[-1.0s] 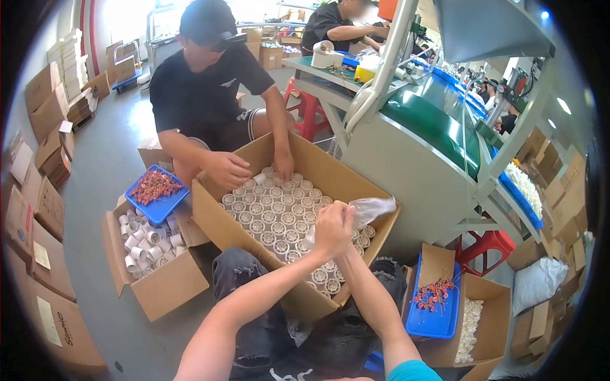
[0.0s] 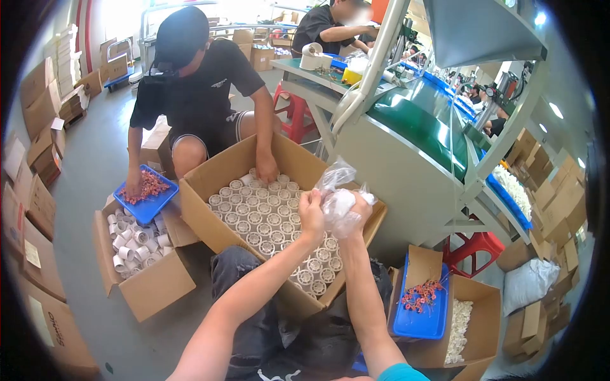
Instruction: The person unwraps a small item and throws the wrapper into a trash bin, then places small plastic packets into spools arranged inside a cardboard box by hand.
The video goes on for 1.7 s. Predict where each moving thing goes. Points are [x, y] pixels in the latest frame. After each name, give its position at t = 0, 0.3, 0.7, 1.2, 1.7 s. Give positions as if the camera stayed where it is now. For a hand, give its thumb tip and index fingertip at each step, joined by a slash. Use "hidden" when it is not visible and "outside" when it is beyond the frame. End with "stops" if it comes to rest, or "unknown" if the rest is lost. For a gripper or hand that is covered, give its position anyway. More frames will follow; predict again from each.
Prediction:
clear plastic bag of small white packets: [339, 200] [331, 195] [312, 197] [341, 198] [347, 206]
left hand: [316, 190]/[322, 194] [320, 201]/[328, 195] [305, 190]/[312, 194] [320, 183]/[320, 188] [327, 197]/[323, 184]
right hand: [343, 193]/[339, 194] [327, 194]/[335, 183] [302, 209]/[311, 207] [337, 200]/[341, 206] [352, 202]/[354, 200]

